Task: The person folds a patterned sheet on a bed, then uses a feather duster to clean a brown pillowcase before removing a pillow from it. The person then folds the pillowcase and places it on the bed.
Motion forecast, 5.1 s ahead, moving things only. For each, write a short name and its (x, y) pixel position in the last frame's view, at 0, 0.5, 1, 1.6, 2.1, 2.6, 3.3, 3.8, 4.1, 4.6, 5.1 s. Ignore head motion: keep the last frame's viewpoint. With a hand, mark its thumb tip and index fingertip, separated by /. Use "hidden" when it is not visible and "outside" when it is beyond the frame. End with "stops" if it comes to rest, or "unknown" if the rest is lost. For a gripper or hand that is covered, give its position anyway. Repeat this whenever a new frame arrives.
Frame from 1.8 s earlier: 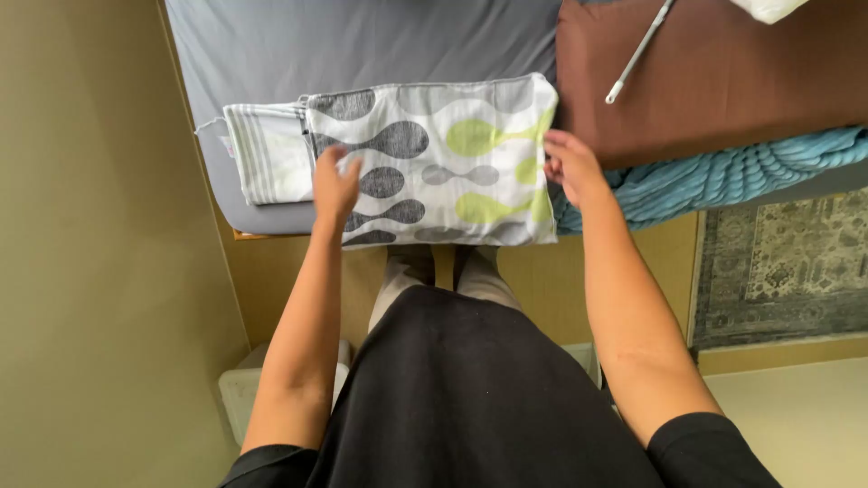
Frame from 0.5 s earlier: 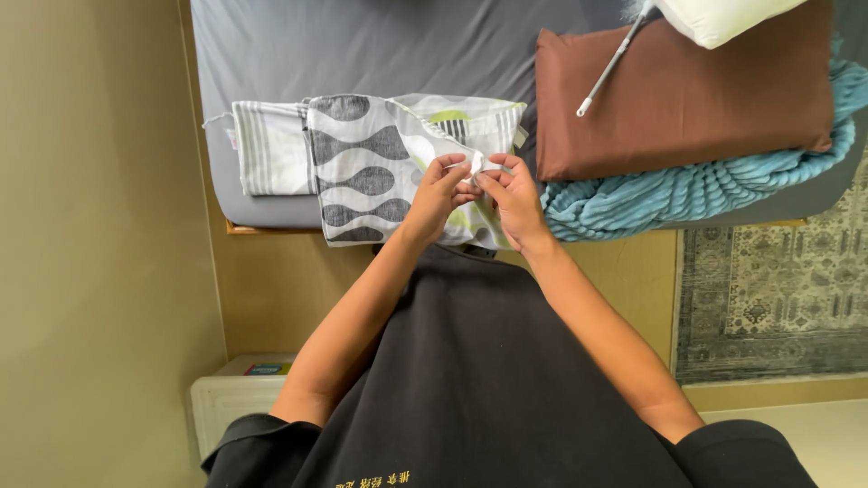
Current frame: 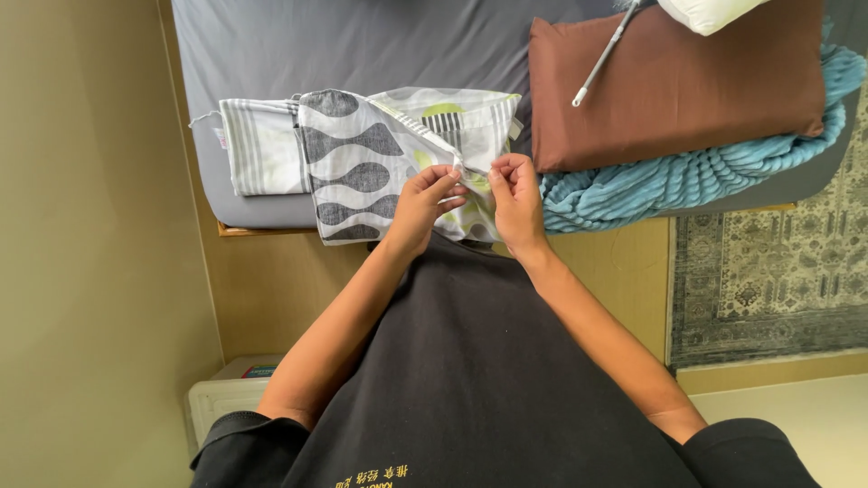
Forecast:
white pillowcase with gray, black and green pattern: (401, 163) (400, 168) (400, 166) (419, 148) (437, 145) (444, 153) (481, 148) (493, 175) (460, 154) (412, 125) (410, 133)
left hand: (453, 173)/(460, 175) (449, 178)/(455, 180) (457, 180)/(463, 181) (494, 192)/(486, 163) (515, 209)/(512, 196) (515, 208)/(509, 195) (567, 212)/(567, 198) (435, 223)/(418, 194) (380, 229)/(368, 209) (311, 114)/(301, 98) (310, 127)/(308, 104)
right hand: (494, 173)/(496, 168) (483, 183)/(488, 178) (470, 190)/(479, 190) (511, 192)/(508, 191) (534, 209)/(533, 210) (527, 216)/(527, 208) (578, 219)/(579, 211) (648, 175)/(644, 172) (622, 136)/(621, 137) (522, 70)/(519, 62) (488, 94)/(494, 72)

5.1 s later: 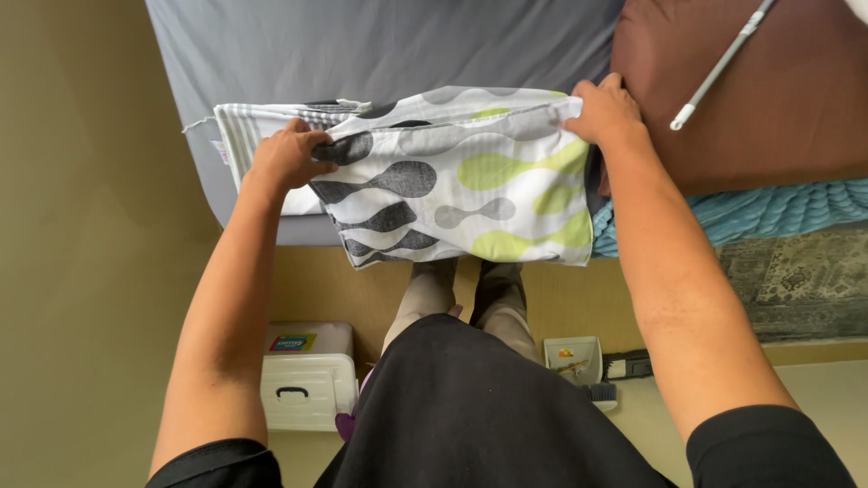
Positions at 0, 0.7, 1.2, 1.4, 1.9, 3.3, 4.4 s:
white pillowcase with gray, black and green pattern: (458, 176) (439, 189) (447, 185) (449, 185) (455, 217) (464, 152) (468, 169)
left hand: (335, 169)/(331, 135) (304, 182)/(295, 169) (324, 170)/(317, 155) (331, 173)/(323, 150) (298, 205)/(274, 195) (364, 273)/(345, 259) (337, 277)/(345, 253)
right hand: (563, 126)/(574, 91) (571, 119)/(562, 88) (550, 137)/(540, 102) (542, 142)/(548, 113) (629, 195)/(647, 193) (582, 262)/(595, 247) (601, 282)/(599, 263)

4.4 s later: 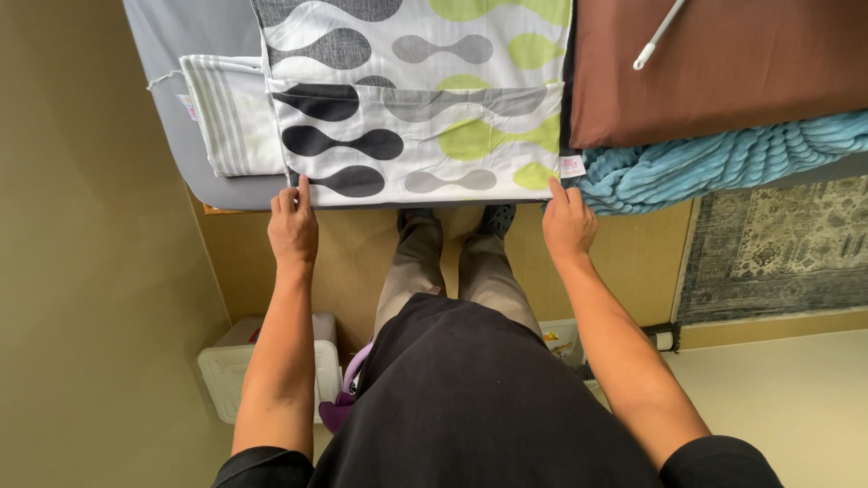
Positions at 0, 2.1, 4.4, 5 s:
white pillowcase with gray, black and green pattern: (418, 84) (411, 86) (405, 71) (423, 107)
left hand: (296, 206)/(302, 179) outside outside (126, 83)/(109, 58)

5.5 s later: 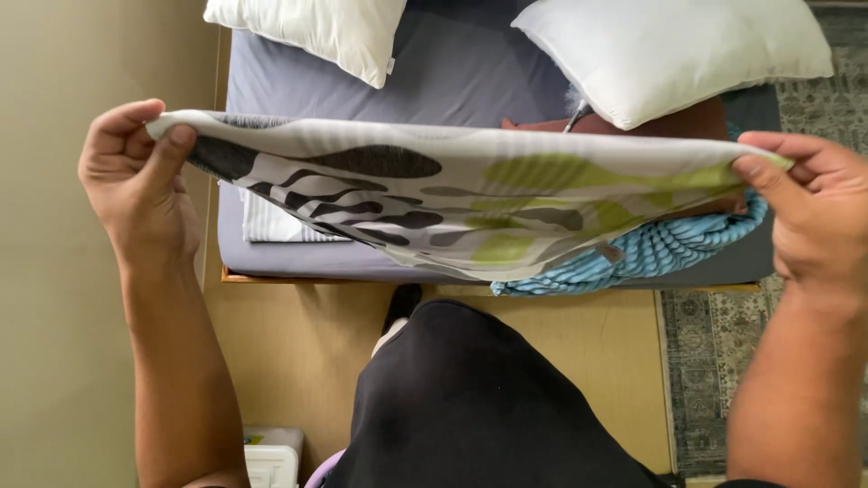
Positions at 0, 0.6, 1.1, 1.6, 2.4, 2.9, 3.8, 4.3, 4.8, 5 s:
white pillowcase with gray, black and green pattern: (461, 197) (449, 201) (374, 225) (371, 183) (380, 192) (379, 186) (379, 195) (381, 199) (384, 202) (402, 173)
left hand: (177, 128)/(152, 108) (172, 151)/(131, 146) (154, 195)/(138, 183) (248, 160)/(241, 158) (299, 247)/(291, 254) (293, 230)/(295, 234) (286, 254)/(289, 263) (371, 164)/(355, 135) (369, 137)/(365, 137) (372, 103)/(373, 105)
right hand: (743, 157)/(752, 143) (732, 165)/(729, 166) (593, 187)/(592, 183) (471, 153)/(476, 156) (471, 236)/(482, 239) (469, 237)/(477, 241) (471, 238)/(476, 240) (463, 244)/(464, 247) (408, 254)/(398, 261) (460, 223)/(454, 216)

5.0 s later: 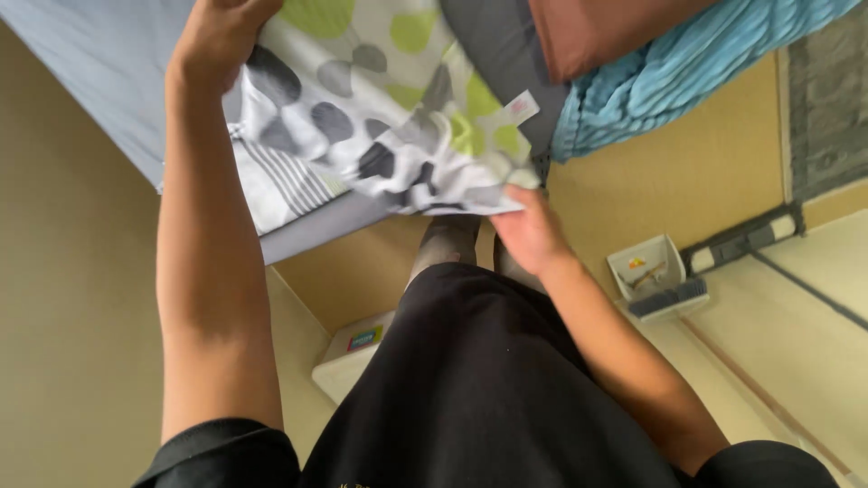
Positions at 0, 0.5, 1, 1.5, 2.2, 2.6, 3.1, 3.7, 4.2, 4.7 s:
white pillowcase with gray, black and green pattern: (387, 115) (476, 113) (360, 77) (364, 87) (368, 97) (375, 94) (368, 69) (372, 65) (358, 47) (358, 47)
left hand: outside (97, 136)/(92, 102) (86, 157)/(64, 129) (313, 203)/(298, 198) (390, 163)/(385, 164) (379, 82)/(378, 104) (321, 15)/(321, 17) (285, 28)/(274, 22) (336, 78)/(317, 43) (336, 83)/(304, 48)
right hand: (512, 186)/(492, 157) outside outside (497, 111)/(515, 74) (477, 95)/(486, 102) (467, 49)/(475, 52) (463, 2)/(467, 5) outside (378, 71)/(368, 32) (465, 91)/(484, 59)

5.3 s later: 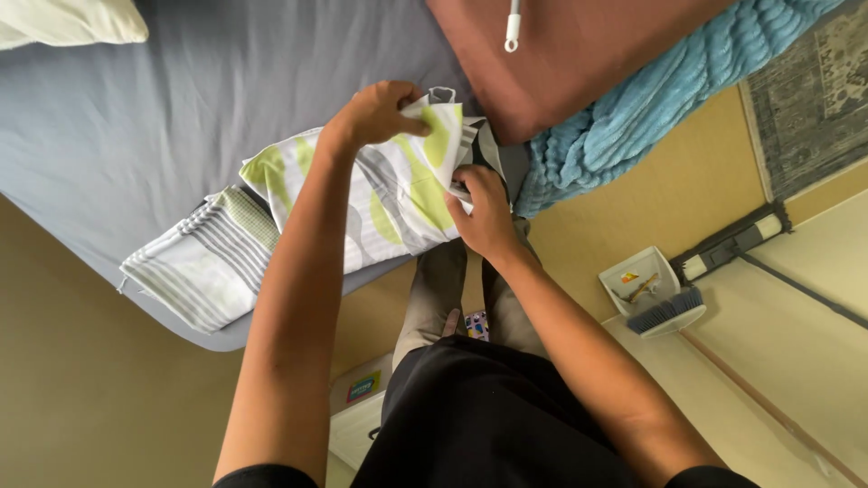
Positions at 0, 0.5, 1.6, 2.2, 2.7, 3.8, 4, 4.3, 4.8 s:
white pillowcase with gray, black and green pattern: (380, 187) (374, 187) hidden hidden hidden hidden outside hidden hidden
left hand: (427, 131)/(416, 100) (402, 144)/(401, 118) outside outside outside unknown
right hand: (446, 194)/(455, 175) (452, 106)/(483, 79) unknown

